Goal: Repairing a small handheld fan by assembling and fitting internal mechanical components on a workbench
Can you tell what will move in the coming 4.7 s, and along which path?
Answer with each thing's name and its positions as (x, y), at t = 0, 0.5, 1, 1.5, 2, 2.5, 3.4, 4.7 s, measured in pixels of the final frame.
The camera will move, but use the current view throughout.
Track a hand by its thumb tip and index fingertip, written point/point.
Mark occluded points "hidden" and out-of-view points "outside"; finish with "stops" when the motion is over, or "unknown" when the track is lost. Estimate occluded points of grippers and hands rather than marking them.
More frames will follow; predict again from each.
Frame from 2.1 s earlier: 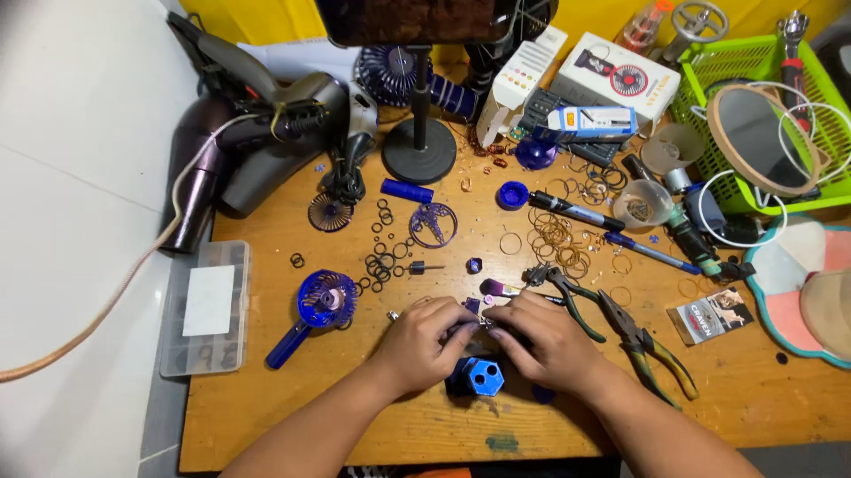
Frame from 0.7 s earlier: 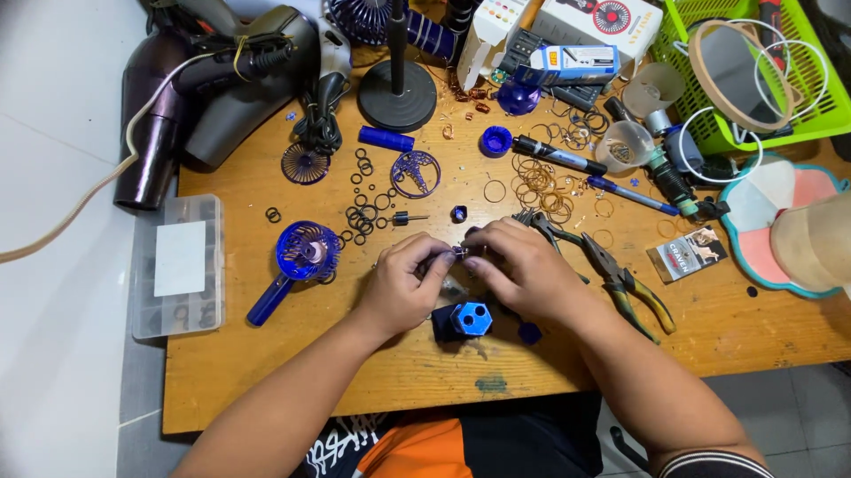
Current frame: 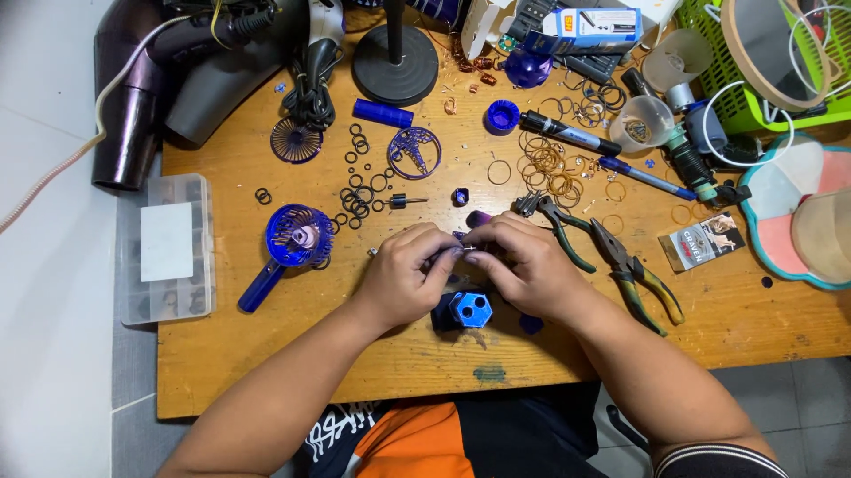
left hand: (455, 251)/(456, 250) (451, 250)/(452, 250) (451, 252)/(454, 252) (452, 254)/(453, 257) (450, 255)/(452, 258) (451, 256)/(453, 259) (449, 257)/(452, 260) (443, 244)/(436, 252)
right hand: (471, 257)/(469, 242) (465, 260)/(466, 238) (466, 268)/(463, 233) (468, 259)/(470, 245) (465, 261)/(466, 249) (464, 262)/(467, 249) (461, 269)/(465, 243) (476, 261)/(488, 245)

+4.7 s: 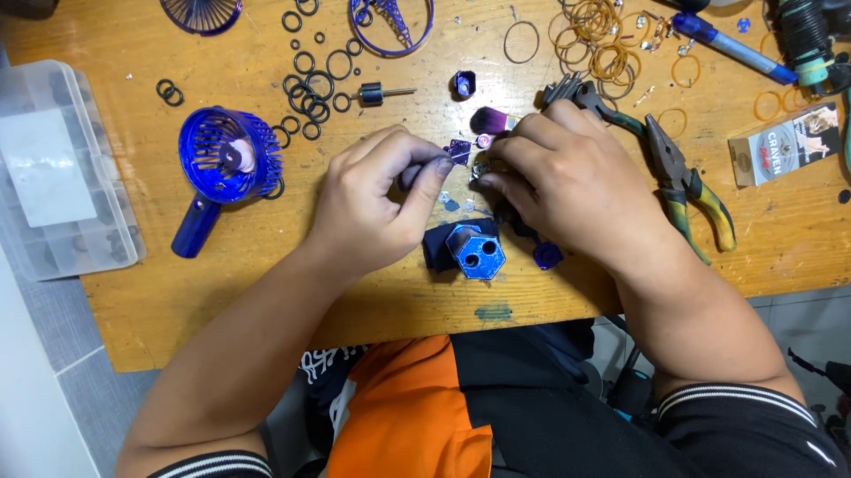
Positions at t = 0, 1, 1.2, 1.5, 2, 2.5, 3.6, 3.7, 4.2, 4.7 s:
metal tweezers: (342, 173) (342, 173) (342, 173) (342, 173) (342, 173) (342, 173) (342, 173) (342, 173) (388, 207) (479, 126)
left hand: (442, 162)/(432, 173) (429, 153)/(428, 138) (414, 165)/(410, 153) (409, 185)/(422, 163) (418, 157)/(417, 122) outside (364, 67)/outside (395, 182)/(395, 128) (356, 207)/(365, 199) (465, 157)/(457, 106)
right hand: (485, 178)/(503, 154) (485, 163)/(486, 149) (465, 185)/(463, 168) (520, 126)/(521, 95) (474, 138)/(477, 104) (478, 151)/(474, 115) (510, 140)/(504, 96) (520, 133)/(513, 93) (504, 141)/(502, 106) (541, 116)/(528, 115)

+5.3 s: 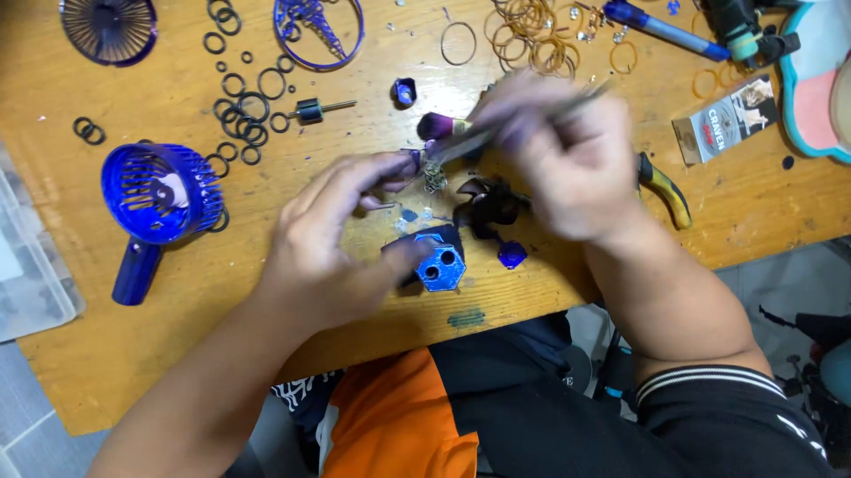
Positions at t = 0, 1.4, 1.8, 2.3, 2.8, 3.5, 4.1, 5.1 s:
blue handheld fan housing: (161, 200) (161, 200) (161, 200) (161, 200) (182, 175) (328, 136) (232, 192) (226, 198)
blue hexagonal metal holder: (437, 264) (502, 69) (493, 65) (493, 62) (490, 56) stops
metal tweezers: (519, 125) (546, 215) (546, 215) (546, 215) (546, 215) hidden hidden hidden
dark folded cloth: (412, 248) (438, 250) (441, 247) (419, 256) stops
left hand: (427, 249)/(412, 167) (435, 248)/(399, 233) (432, 272)/(410, 250) (418, 215)/(384, 202) (247, 206)/(157, 109) (324, 189)/(267, 59) (208, 225)/(202, 115) (210, 198)/(220, 124)
right hand: (506, 126)/(483, 121) (510, 74)/(540, 47) (511, 62)/(544, 56) (503, 69)/(525, 31) (504, 89)/(528, 22) (422, 209)/(426, 140) (460, 180)/(461, 120) (459, 160)/(457, 123)

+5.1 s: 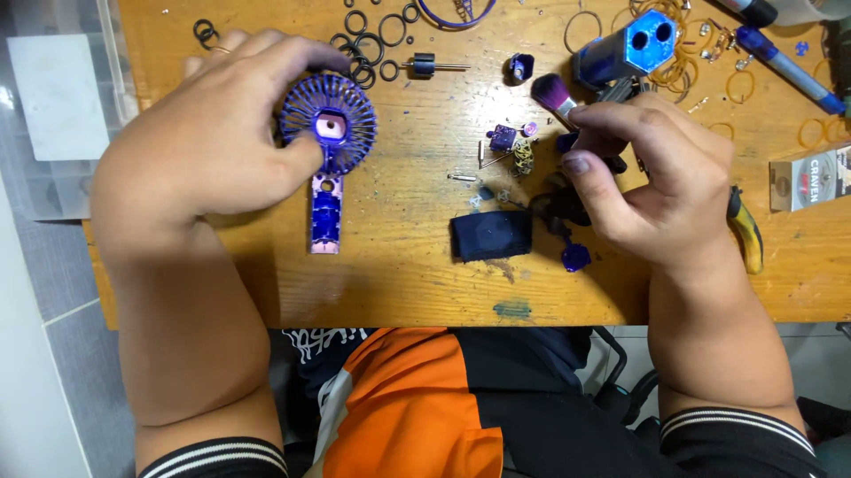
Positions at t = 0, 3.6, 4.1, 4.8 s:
black fan propeller: (558, 207) (558, 207) (558, 207) (581, 201)
flat blue cover with stem: (574, 256) (540, 224) (553, 253) (560, 256)
right hand: (573, 149)/(578, 112) (540, 246)/(558, 209) (550, 271)/(573, 253) (583, 223)/(591, 217)

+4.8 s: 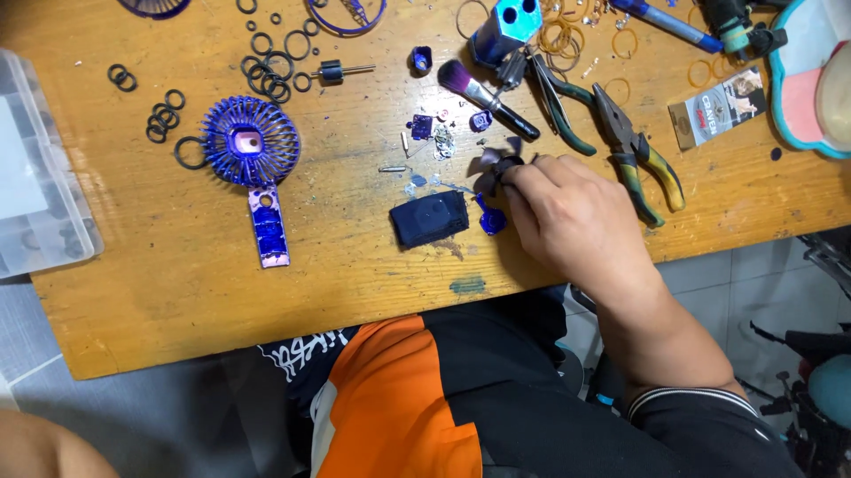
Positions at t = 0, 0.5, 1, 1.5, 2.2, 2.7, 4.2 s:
metal tweezers: hidden hidden (521, 169) (546, 87) (563, 76) stops
black fan propeller: (501, 167) (394, 137) (376, 124) stops
purple-bristled makeup brush: (487, 101) (487, 101) (487, 101) (485, 102) (554, 143) (579, 109) (533, 93)
small blue motor cap: (480, 121) (480, 121) (480, 121) (480, 121) (480, 121) (480, 121) (439, 164)
dark folded cloth: (429, 218) (429, 218) (429, 218) (455, 213) (451, 216) (450, 217) (422, 201)
left hand: (60, 370)/(82, 348) outside/(132, 437) (272, 304)/(287, 257) (474, 233)/(444, 228) (451, 218)/(416, 225) (451, 256)/(424, 242) (434, 180)/(434, 148)
right hand: (510, 188)/(516, 181) (424, 150)/(414, 141) (523, 199)/(531, 163) (525, 147)/(533, 121) (558, 190)/(561, 163) (586, 154)/(582, 128) (460, 171)/(445, 145)

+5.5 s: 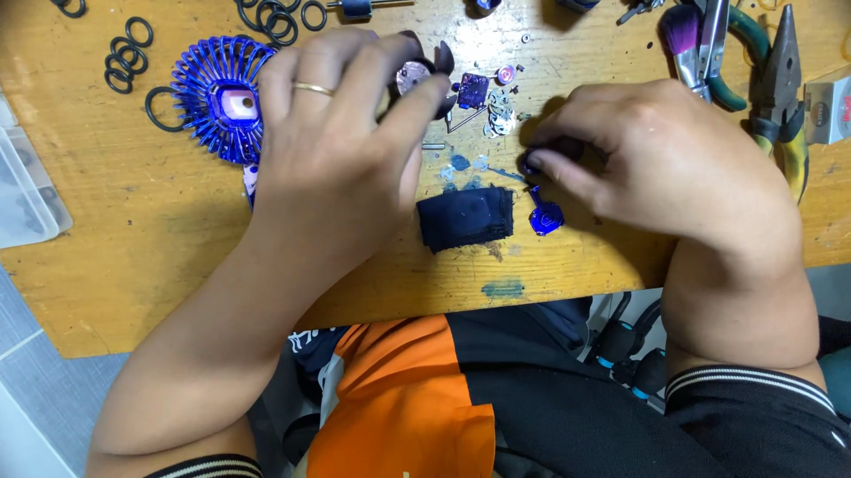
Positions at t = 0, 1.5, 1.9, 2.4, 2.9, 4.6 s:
dark folded cloth: (465, 218) (465, 218) (465, 218) (511, 203) (510, 216) (517, 221)
left hand: (403, 118)/(436, 84) (473, 157)/(473, 127) (472, 161)/(474, 134) (479, 204)/(487, 204) (490, 229)/(472, 236) (501, 234)/(479, 228)
right hand: (539, 160)/(526, 134) (535, 105)/(528, 86) (515, 143)/(520, 130) (565, 116)/(562, 113) (538, 147)/(537, 115) (558, 128)/(553, 114)

